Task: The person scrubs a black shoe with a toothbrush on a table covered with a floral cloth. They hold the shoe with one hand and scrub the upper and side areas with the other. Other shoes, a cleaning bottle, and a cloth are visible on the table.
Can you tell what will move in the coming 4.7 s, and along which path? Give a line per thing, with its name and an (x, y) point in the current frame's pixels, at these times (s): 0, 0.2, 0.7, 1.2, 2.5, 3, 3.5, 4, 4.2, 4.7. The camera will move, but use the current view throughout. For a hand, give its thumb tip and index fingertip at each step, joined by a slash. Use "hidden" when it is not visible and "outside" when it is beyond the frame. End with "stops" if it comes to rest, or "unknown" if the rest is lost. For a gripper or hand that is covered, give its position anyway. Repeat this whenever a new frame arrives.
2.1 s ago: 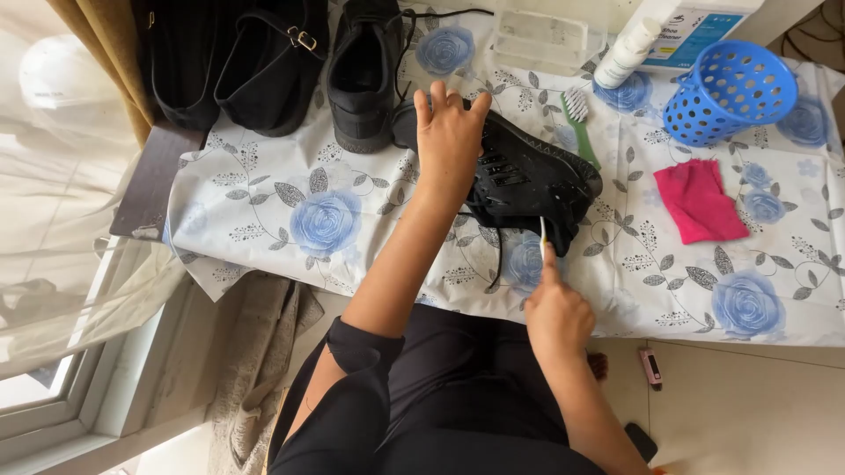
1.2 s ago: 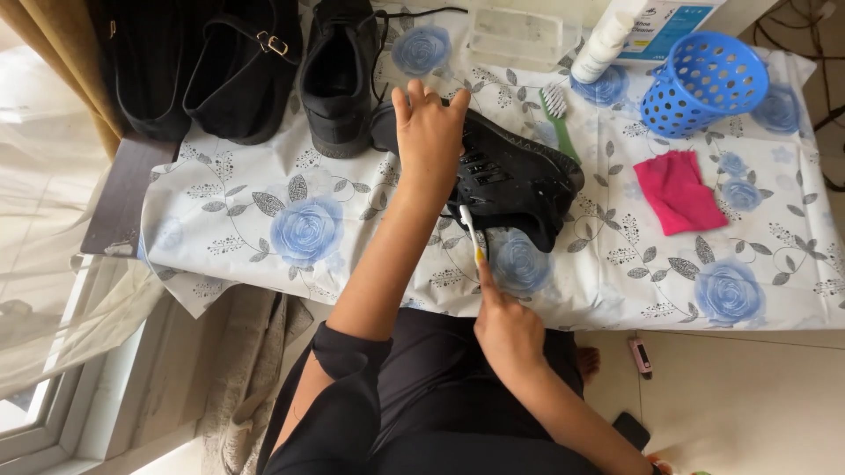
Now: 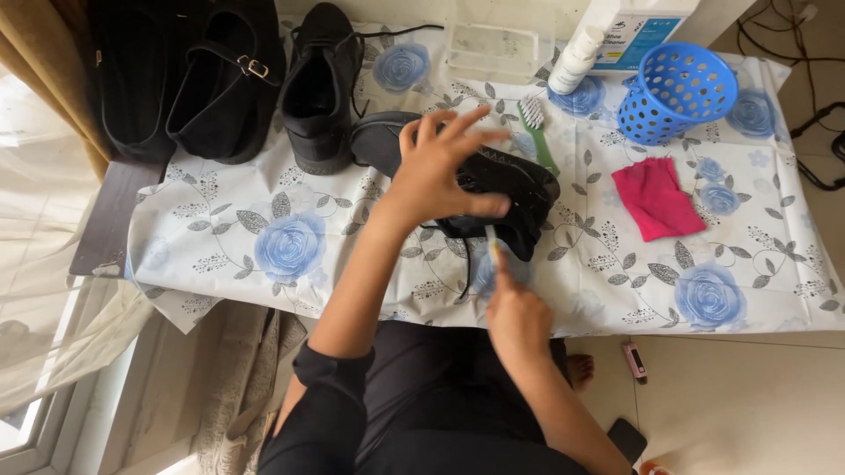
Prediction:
black lace-up sneaker: (469, 174) (463, 179) (465, 172) (465, 176) (463, 175) (464, 156) (473, 132) (469, 131) (473, 128) (475, 142)
yellow and white toothbrush: (496, 253) (507, 253) (480, 263) (480, 271) (524, 260) (535, 240) (590, 89) (519, 49) (536, 31) (545, 211)
left hand: (510, 215)/(508, 136) (477, 233)/(489, 155) (487, 224)/(489, 177) (485, 227)/(485, 181) (488, 224)/(487, 181) (507, 187)/(493, 152) (490, 128)/(486, 115) (489, 159)/(504, 165) (497, 135)/(502, 144) (469, 145)/(471, 149)
right hand: (498, 290)/(495, 255) (510, 295)/(509, 254) (485, 301)/(480, 261) (493, 319)/(486, 278) (533, 308)/(531, 267) (545, 285)/(543, 250) (606, 114)/(591, 93) (526, 55)/(531, 55) (548, 45)/(542, 37) (558, 244)/(547, 217)

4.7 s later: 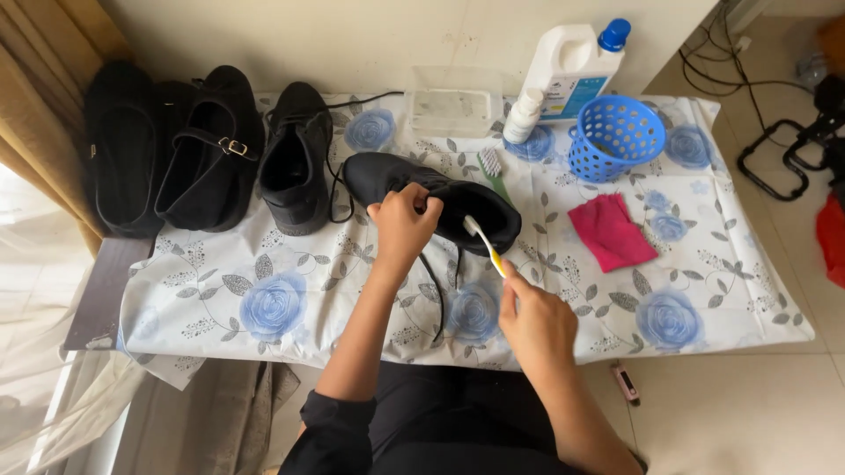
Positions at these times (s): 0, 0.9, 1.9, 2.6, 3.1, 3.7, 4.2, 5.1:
black lace-up sneaker: (433, 201) (433, 245) (413, 206) (419, 207) (424, 207) (418, 206) stops
yellow and white toothbrush: (496, 260) (491, 303) (482, 244) (470, 254) (489, 224) (477, 233) (484, 233) (463, 262)
left hand: (428, 203)/(430, 206) (410, 248)/(404, 206) (391, 208)/(363, 194) (422, 195)/(413, 176) (424, 186)/(416, 179) (420, 182)/(412, 177) (415, 176)/(408, 173) (420, 187)/(412, 180)
right hand: (510, 290)/(499, 265) (506, 336)/(498, 307) (493, 285)/(486, 251) (475, 296)/(475, 259) (496, 257)/(498, 225) (488, 242)/(479, 251) (498, 244)/(501, 262) (473, 287)/(480, 302)

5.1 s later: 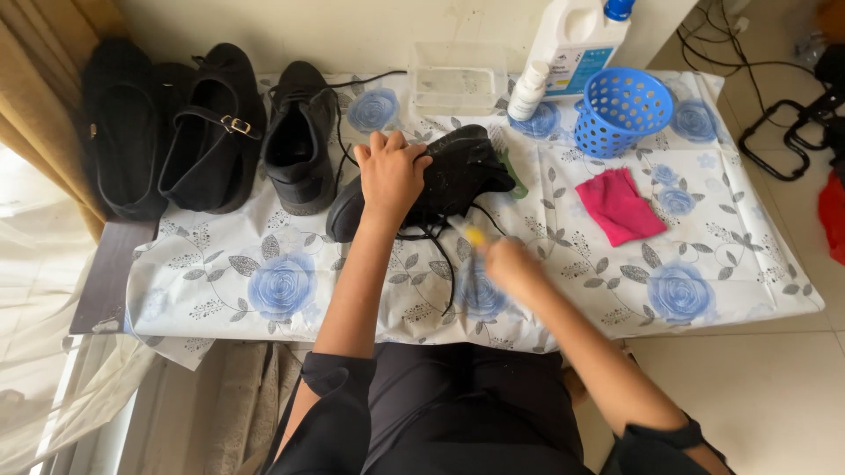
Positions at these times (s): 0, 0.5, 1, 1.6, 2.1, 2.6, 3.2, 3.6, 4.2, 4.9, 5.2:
yellow and white toothbrush: (473, 236) (495, 225) (510, 213) (505, 213) (508, 196) (470, 236) (517, 207) (511, 196) (476, 234) (561, 177) (514, 86)
right hand: (484, 260)/(491, 277) (509, 242)/(510, 251) (518, 221)/(519, 236) (519, 229)/(524, 239) (514, 203)/(523, 217) (471, 255)/(479, 272) (525, 214)/(537, 232) (523, 215)/(517, 218) (493, 258)/(486, 266) (584, 202)/(569, 219) (518, 93)/(530, 99)

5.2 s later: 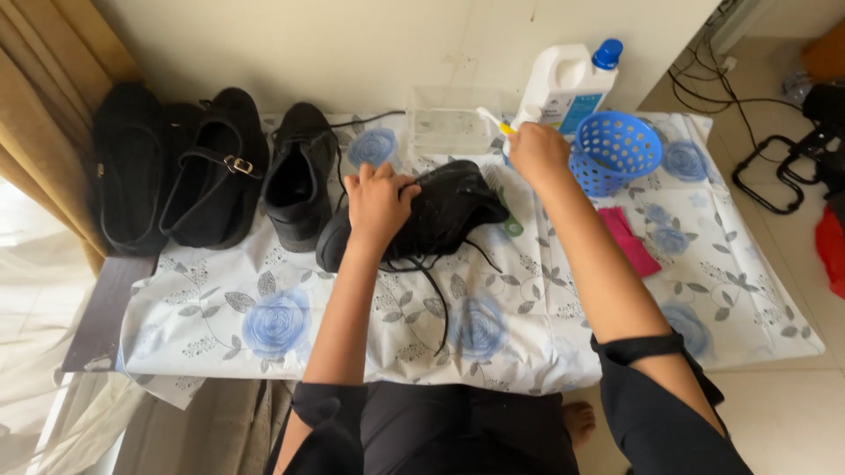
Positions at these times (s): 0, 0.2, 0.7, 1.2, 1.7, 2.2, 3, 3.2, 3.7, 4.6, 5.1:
yellow and white toothbrush: (506, 129) (478, 125) (501, 151) (536, 267) (474, 275) (506, 239) (515, 245) (472, 275) (524, 239) (516, 235) (493, 262)
right hand: (509, 137)/(521, 142) (486, 124)/(495, 130) (508, 159)/(519, 165) (541, 285)/(543, 289) (473, 291)/(487, 304) (509, 249)/(522, 265) (515, 258)/(534, 270) (475, 291)/(492, 302) (527, 254)/(546, 261) (518, 249)/(536, 255) (499, 276)/(499, 282)

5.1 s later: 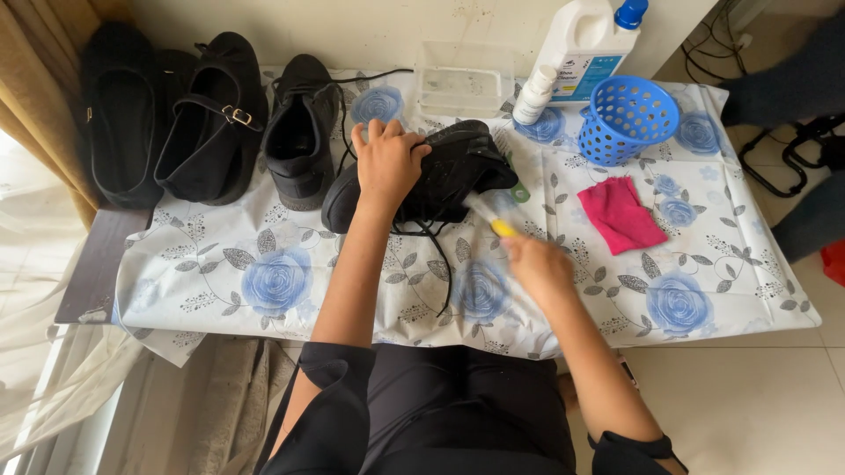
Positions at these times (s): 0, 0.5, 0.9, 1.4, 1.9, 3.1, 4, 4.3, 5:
yellow and white toothbrush: (502, 228) (522, 222) (511, 218) (478, 239) (523, 199) (517, 188) (498, 221) (467, 233) (509, 192)
right hand: (508, 243)/(507, 249) (521, 234)/(533, 249) (512, 232)/(522, 248) (483, 258)/(488, 269) (525, 209)/(542, 222) (518, 198)/(528, 214) (501, 236)/(504, 254) (476, 247)/(479, 268) (510, 207)/(502, 233)

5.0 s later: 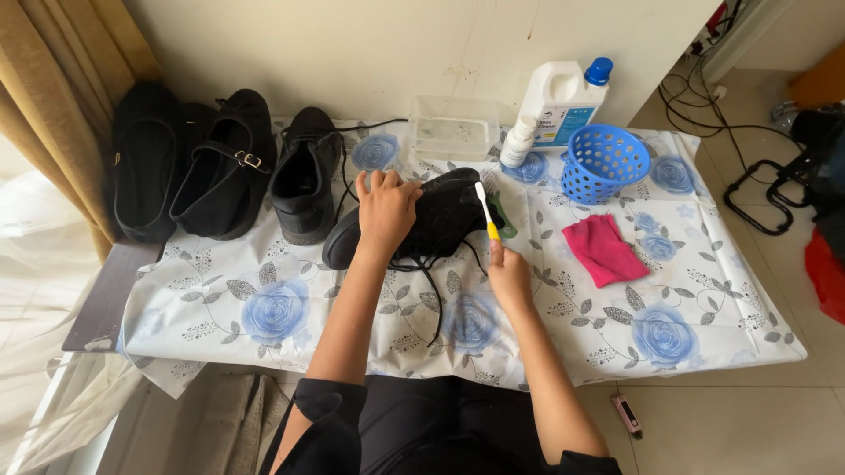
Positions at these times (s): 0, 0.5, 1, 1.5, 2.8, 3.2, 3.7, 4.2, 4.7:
black lace-up sneaker: (419, 219) (417, 217) (409, 222) (415, 218) (412, 215) (413, 213) (417, 210) (401, 234) (403, 229)
yellow and white toothbrush: (492, 230) (424, 247) (490, 212) (520, 200) (474, 236) (516, 233) (510, 244) (471, 256) (481, 133)
left hand: (420, 192)/(415, 187) (384, 221)/(367, 202) (386, 230)/(371, 216) (381, 218)/(365, 209) (407, 274)/(370, 235) (423, 223)/(439, 208) (423, 195)/(429, 197) (346, 237)/(359, 224) (396, 291)/(376, 235)
right hand: (494, 243)/(488, 267) (427, 258)/(422, 277) (492, 218)/(493, 241) (522, 209)/(525, 221) (469, 253)/(472, 260) (514, 251)/(517, 260) (509, 261)/(510, 266) (473, 274)/(469, 276) (486, 131)/(497, 136)

